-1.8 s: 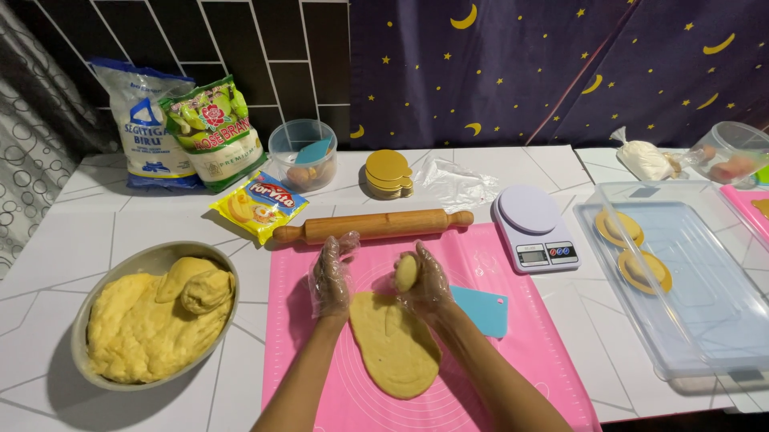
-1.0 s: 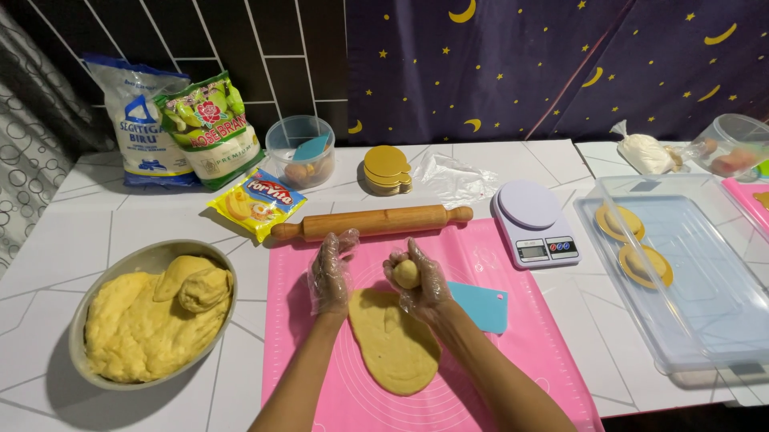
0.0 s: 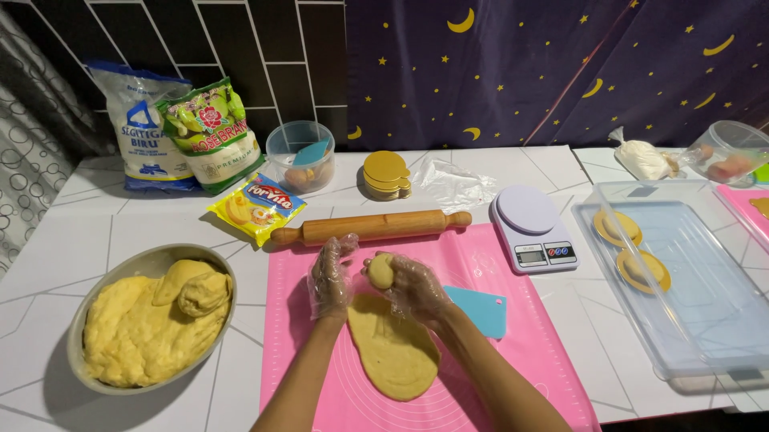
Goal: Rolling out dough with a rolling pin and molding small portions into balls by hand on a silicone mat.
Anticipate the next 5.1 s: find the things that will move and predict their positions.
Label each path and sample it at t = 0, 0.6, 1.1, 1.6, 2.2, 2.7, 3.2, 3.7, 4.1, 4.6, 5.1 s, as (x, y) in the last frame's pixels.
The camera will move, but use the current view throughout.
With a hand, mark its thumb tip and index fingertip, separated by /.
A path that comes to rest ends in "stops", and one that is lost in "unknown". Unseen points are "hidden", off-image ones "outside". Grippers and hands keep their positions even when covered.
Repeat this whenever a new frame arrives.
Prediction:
small yellow dough ball: (381, 271) (409, 282) (415, 288) (401, 263) (407, 277) (414, 286) (402, 279) (414, 285) (384, 271) (406, 274) (409, 278)
left hand: (359, 272)/(343, 243) (330, 247)/(349, 240) stops
right hand: (391, 252)/(373, 256) (412, 246)/(401, 265) (412, 245)/(409, 281) (416, 240)/(388, 250) (406, 246)/(399, 259) (406, 249)/(408, 281) (400, 246)/(392, 259) (413, 244)/(413, 280) (396, 246)/(386, 257) (408, 247)/(396, 254) (410, 245)/(405, 261)

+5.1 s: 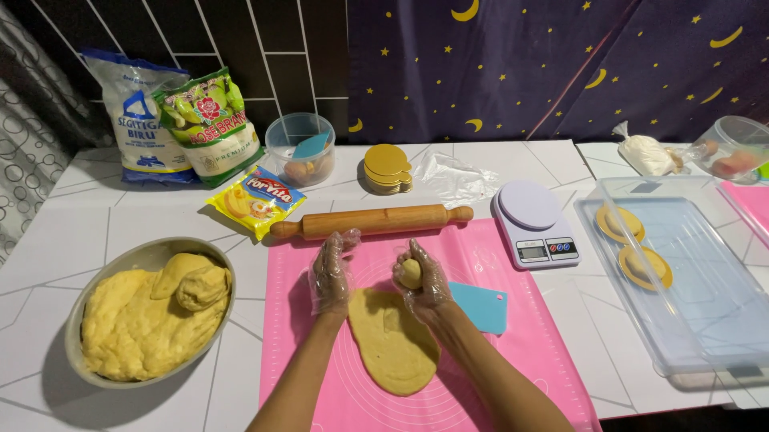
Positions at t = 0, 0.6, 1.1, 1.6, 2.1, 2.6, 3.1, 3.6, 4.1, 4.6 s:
small yellow dough ball: (411, 274) (389, 264) (410, 275) (401, 272) (407, 277) stops
right hand: (412, 241)/(407, 256) (400, 249)/(384, 250) (423, 239)/(408, 254) (416, 245)/(401, 255) (416, 243)/(403, 261) (409, 253)/(402, 256) (424, 240)/(401, 254) (408, 246)/(401, 262) (422, 241)/(400, 250) (422, 235)/(407, 258)

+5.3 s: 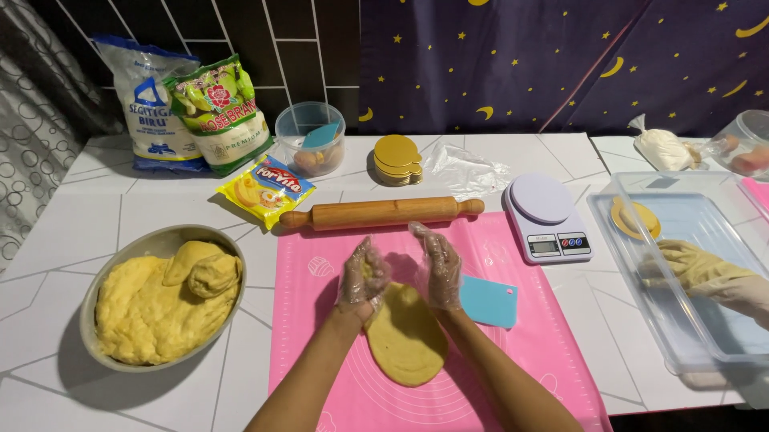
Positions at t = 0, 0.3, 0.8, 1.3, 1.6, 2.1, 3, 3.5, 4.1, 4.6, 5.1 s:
small yellow dough ball: (367, 270) (374, 256) (361, 266) (365, 261) (359, 266) (393, 249) (406, 253) (358, 278) (425, 267) (363, 259) (382, 253)
left hand: (362, 236)/(370, 262) (365, 230)/(387, 225) (357, 234)/(376, 247) (340, 227)/(374, 230) (352, 230)/(367, 256) (328, 227)/(363, 209) (335, 227)/(368, 211) (342, 230)/(357, 264) (383, 250)/(376, 214) (331, 227)/(368, 218) (338, 234)/(376, 223)
right hand: (411, 250)/(419, 229) (427, 233)/(417, 231) (412, 246)/(413, 236) (427, 236)/(418, 239) (425, 238)/(414, 238) (428, 231)/(404, 227) (436, 229)/(407, 223) (438, 235)/(406, 223) (433, 234)/(424, 251) (439, 231)/(396, 218) (427, 233)/(391, 228)

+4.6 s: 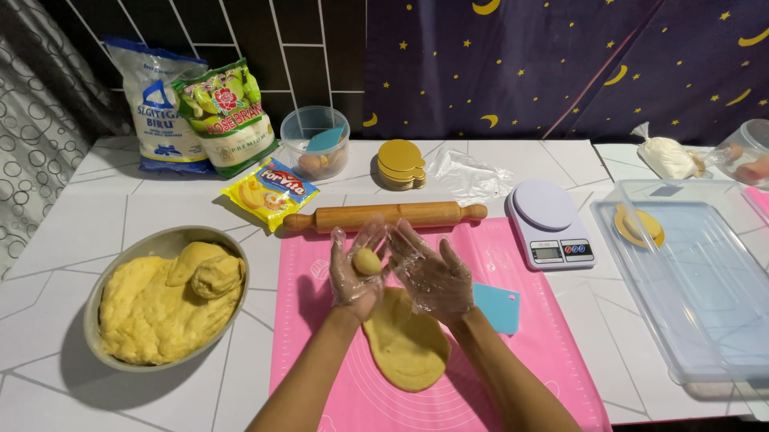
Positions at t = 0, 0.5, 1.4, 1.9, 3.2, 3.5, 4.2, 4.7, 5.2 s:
small yellow dough ball: (367, 262) (386, 256) (393, 256) (364, 277) (394, 250) (365, 260) (424, 272) (373, 261) (374, 255)
left hand: (336, 230)/(372, 221) (342, 236)/(380, 226) (350, 229)/(377, 219) (343, 230)/(371, 260) (358, 233)/(383, 226) (343, 227)/(375, 238) (367, 234)/(376, 224) (341, 227)/(377, 221) (336, 230)/(379, 234)
right hand: (443, 234)/(400, 221) (431, 237)/(395, 231) (430, 237)/(396, 229) (441, 236)/(410, 226) (442, 233)/(402, 226) (448, 230)/(411, 221) (434, 240)/(418, 257) (433, 237)/(400, 225) (431, 236)/(404, 223)

